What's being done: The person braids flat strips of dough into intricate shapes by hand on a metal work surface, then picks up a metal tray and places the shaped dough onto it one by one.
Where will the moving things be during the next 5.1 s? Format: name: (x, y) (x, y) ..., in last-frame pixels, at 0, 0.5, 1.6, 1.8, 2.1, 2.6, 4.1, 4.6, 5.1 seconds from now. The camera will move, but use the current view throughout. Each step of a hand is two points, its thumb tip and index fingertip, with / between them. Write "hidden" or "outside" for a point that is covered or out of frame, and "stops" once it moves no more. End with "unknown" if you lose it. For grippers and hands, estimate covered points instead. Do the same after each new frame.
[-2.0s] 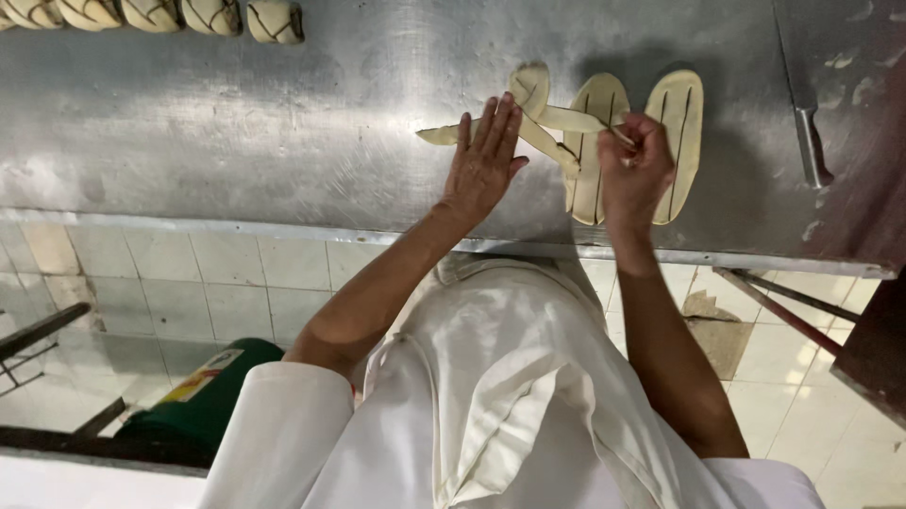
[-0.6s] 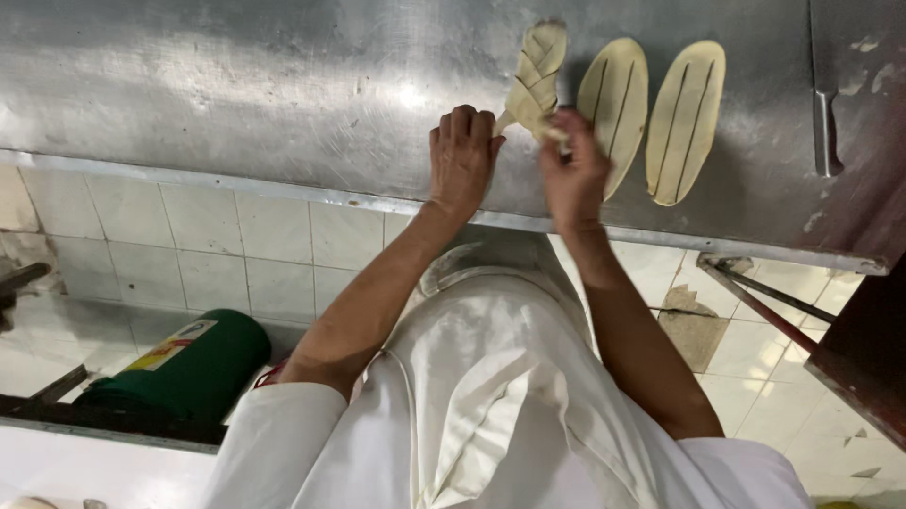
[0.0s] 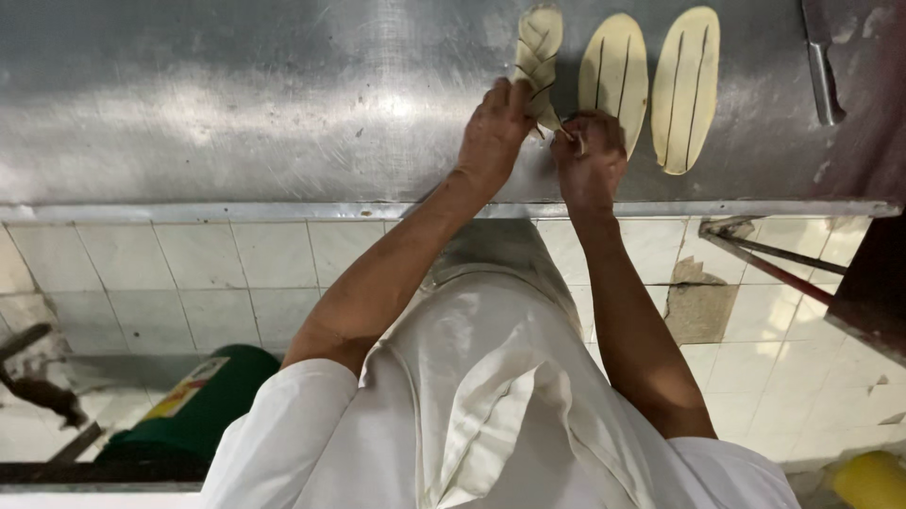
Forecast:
slit dough piece for braiding: (537, 68) (536, 75) (501, 111) (505, 111) (508, 100) (530, 81) (236, 35) stops
slit dough piece for braiding: (613, 82) (613, 82) (613, 82) (613, 82) (613, 82) (613, 82) (613, 82) (452, 132) (427, 108)
left hand: (528, 121)/(526, 90) (504, 139)/(490, 109) (499, 137)/(486, 117) (495, 151)/(492, 108) (499, 113)/(483, 66) (498, 109)/(488, 33) (371, 223)/(355, 208) (427, 187)/(417, 189) (398, 162)/(405, 161)
right hand: (561, 135)/(571, 127) (536, 150)/(543, 133) (499, 148)/(497, 111) (496, 141)/(501, 98) (498, 107)/(509, 81) (539, 32)/(536, 30) (396, 161)/(394, 123) (453, 167)/(452, 166) (419, 134)/(417, 147)

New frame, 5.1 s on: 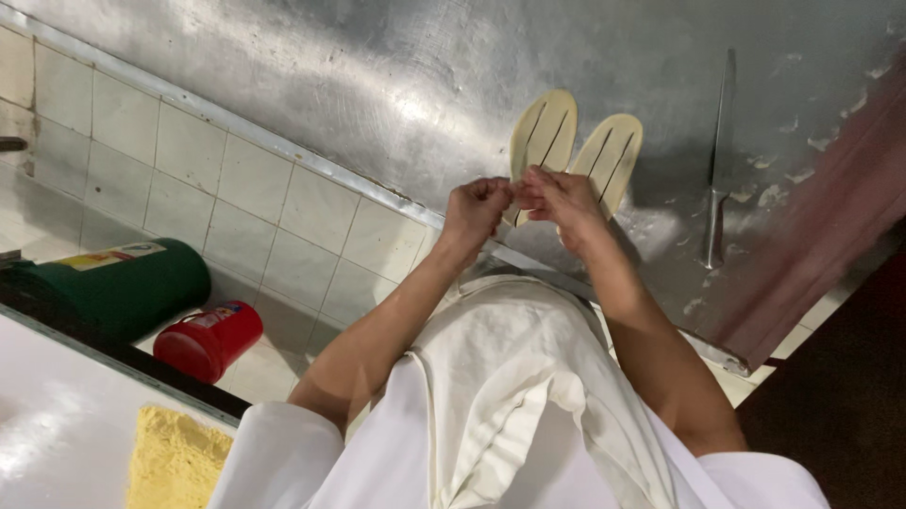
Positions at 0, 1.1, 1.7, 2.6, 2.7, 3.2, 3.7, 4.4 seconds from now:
slit dough piece for braiding: (541, 148) (566, 170) (607, 191) (593, 180) (595, 181) (587, 177) (588, 171) (567, 170)
left hand: (509, 190)/(513, 190) (524, 160)/(538, 138) (605, 231)/(610, 227) (574, 223)/(580, 217) (529, 206)/(528, 181) (497, 140)/(499, 131) (534, 212)/(531, 187) (569, 247)/(578, 230)
right hand: (535, 172)/(524, 181) (560, 186)/(565, 201) (620, 247)/(607, 251) (624, 231)/(624, 223) (588, 231)/(583, 223) (608, 215)/(620, 208) (650, 204)/(645, 189) (624, 204)/(635, 197)

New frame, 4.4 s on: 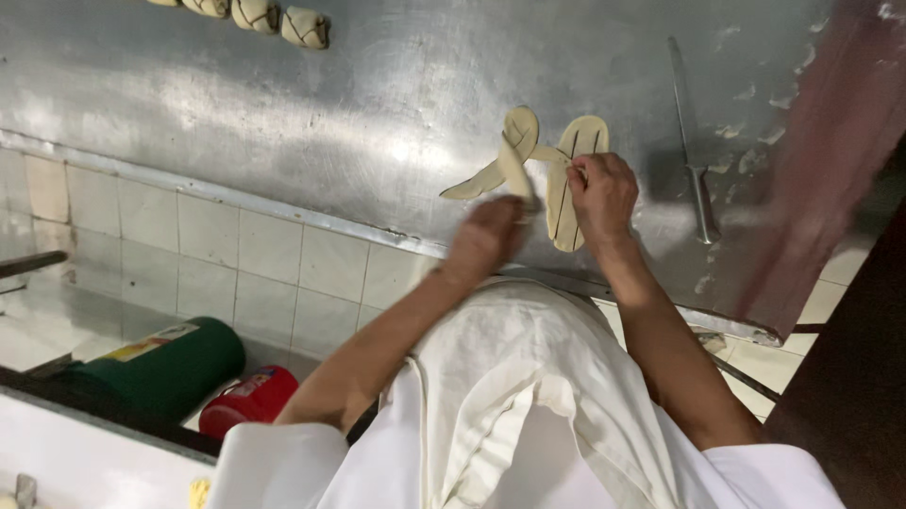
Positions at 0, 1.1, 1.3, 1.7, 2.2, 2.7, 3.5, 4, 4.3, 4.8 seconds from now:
slit dough piece for braiding: (517, 153) (504, 155) (503, 161) (501, 156) (511, 150) (524, 145) (531, 168) (538, 170) (533, 181) (524, 172)
left hand: (520, 224)/(523, 205) (450, 169)/(442, 163) (511, 218)/(516, 198) (512, 226)/(501, 177) (491, 194)/(486, 185) (516, 197)/(523, 170) (523, 224)/(516, 212) (528, 226)/(523, 186) (532, 210)/(525, 191) (518, 184)/(512, 149)
right hand: (571, 171)/(579, 162) (508, 190)/(499, 171) (528, 198)/(540, 178) (532, 202)/(537, 196) (509, 203)/(513, 187) (541, 202)/(548, 193) (535, 221)/(548, 196) (532, 209)/(542, 191) (538, 224)/(541, 188) (528, 201)/(537, 165)

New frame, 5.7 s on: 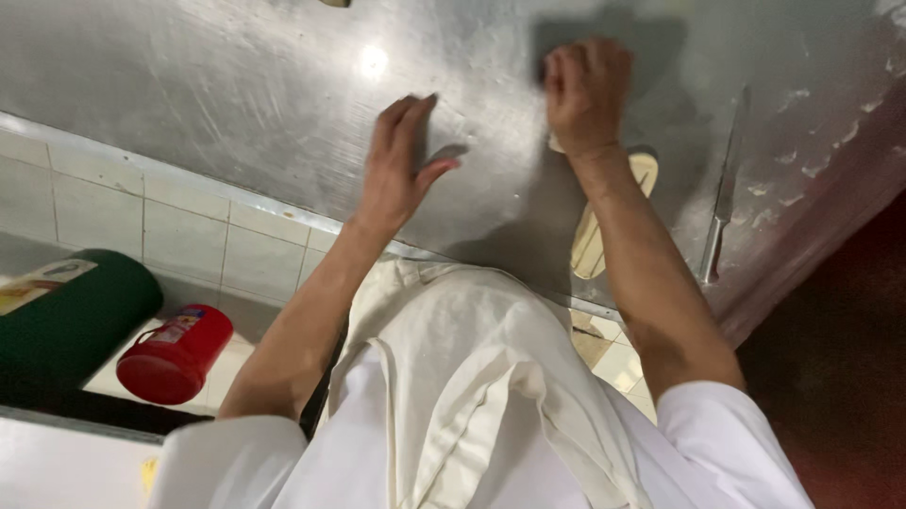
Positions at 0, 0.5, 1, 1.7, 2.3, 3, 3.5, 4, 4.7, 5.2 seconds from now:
slit dough piece for braiding: (556, 140) (569, 167) outside stops
slit dough piece for braiding: (606, 219) (606, 219) (606, 219) (506, 165) (506, 156) (510, 161) (547, 150) (562, 169) (574, 165) (616, 185)
left hand: (462, 166)/(428, 97) (400, 222)/(368, 177) (393, 236)/(372, 203) (488, 190)/(483, 198) (490, 208)/(478, 199) (469, 199)/(470, 179) (483, 190)/(486, 177) (508, 146)/(508, 125) (553, 173)/(561, 116) (587, 193)/(582, 198)
right hand: (552, 53)/(559, 56) (538, 179)/(568, 123) (445, 117)/(463, 26) (531, 201)/(528, 199) (536, 90)/(532, 94) (521, 179)/(508, 176) (552, 198)/(553, 201) (557, 132)/(550, 138) (608, 182)/(617, 197) (602, 222)/(623, 216)

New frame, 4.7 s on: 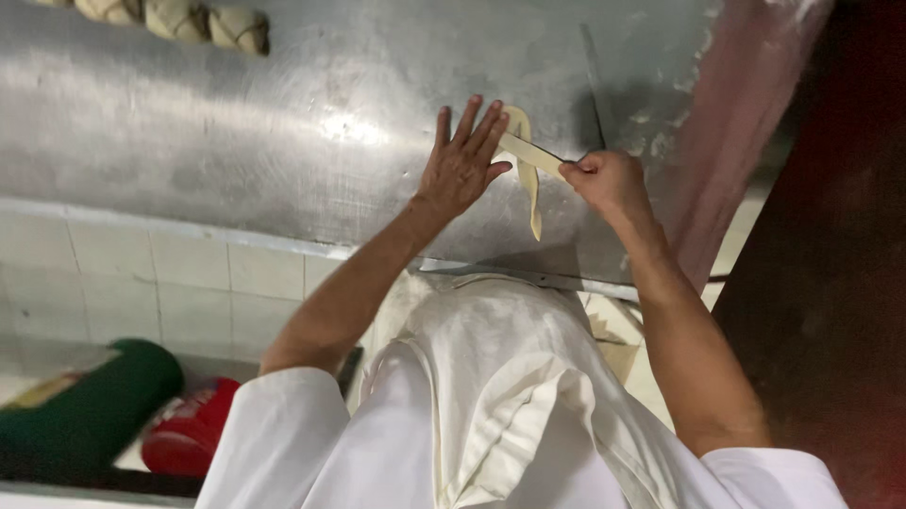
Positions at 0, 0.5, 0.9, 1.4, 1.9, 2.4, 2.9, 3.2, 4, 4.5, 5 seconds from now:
slit dough piece for braiding: (524, 153) (570, 162) (517, 161) (483, 145) (496, 140) (496, 124) (482, 115) (496, 121) (521, 128) (497, 131) (481, 108)
left hand: (511, 168)/(507, 114) (544, 180)/(542, 186) (542, 192)/(532, 178) (430, 194)/(420, 174) (418, 132)/(415, 120) (452, 171)/(449, 165) (404, 105)/(399, 91) (491, 171)/(479, 161) (477, 169)/(466, 135) (504, 185)/(503, 166) (452, 157)/(445, 143)
right hand: (565, 169)/(577, 183) (565, 205)/(584, 198) (586, 190)/(582, 186) (493, 199)/(492, 187) (562, 153)/(566, 141) (523, 148)/(506, 120) (530, 118)/(535, 84) (547, 153)/(560, 141) (492, 184)/(500, 170) (542, 170)/(550, 149) (530, 133)/(539, 126)

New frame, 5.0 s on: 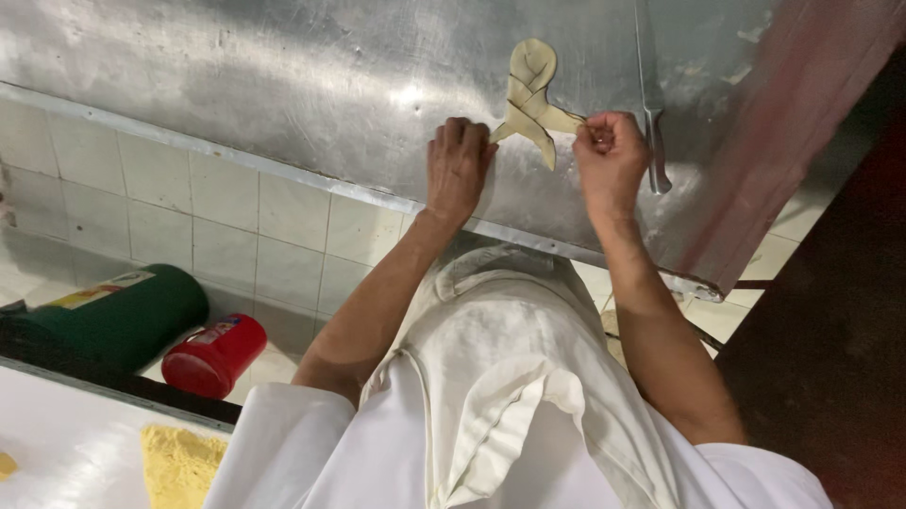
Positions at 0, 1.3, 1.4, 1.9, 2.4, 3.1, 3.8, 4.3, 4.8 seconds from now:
slit dough piece for braiding: (529, 102) (567, 98) (560, 103) (534, 114) (528, 126) (540, 114) (558, 120) (464, 107) (393, 111)
left hand: (492, 147)/(485, 132) (550, 166)/(541, 153) (551, 155)/(541, 142) (527, 162)/(519, 129) (525, 164)/(520, 122) (534, 143)/(547, 75) (394, 185)/(360, 147) (401, 199)/(380, 168) unknown
right hand: (578, 126)/(590, 119) (561, 158)/(582, 121) (558, 155)/(581, 121) (528, 147)/(538, 134) (527, 162)/(539, 121) (561, 102)/(559, 96) (558, 150)/(572, 81) (464, 126)/(474, 76) (428, 178)/(453, 114)

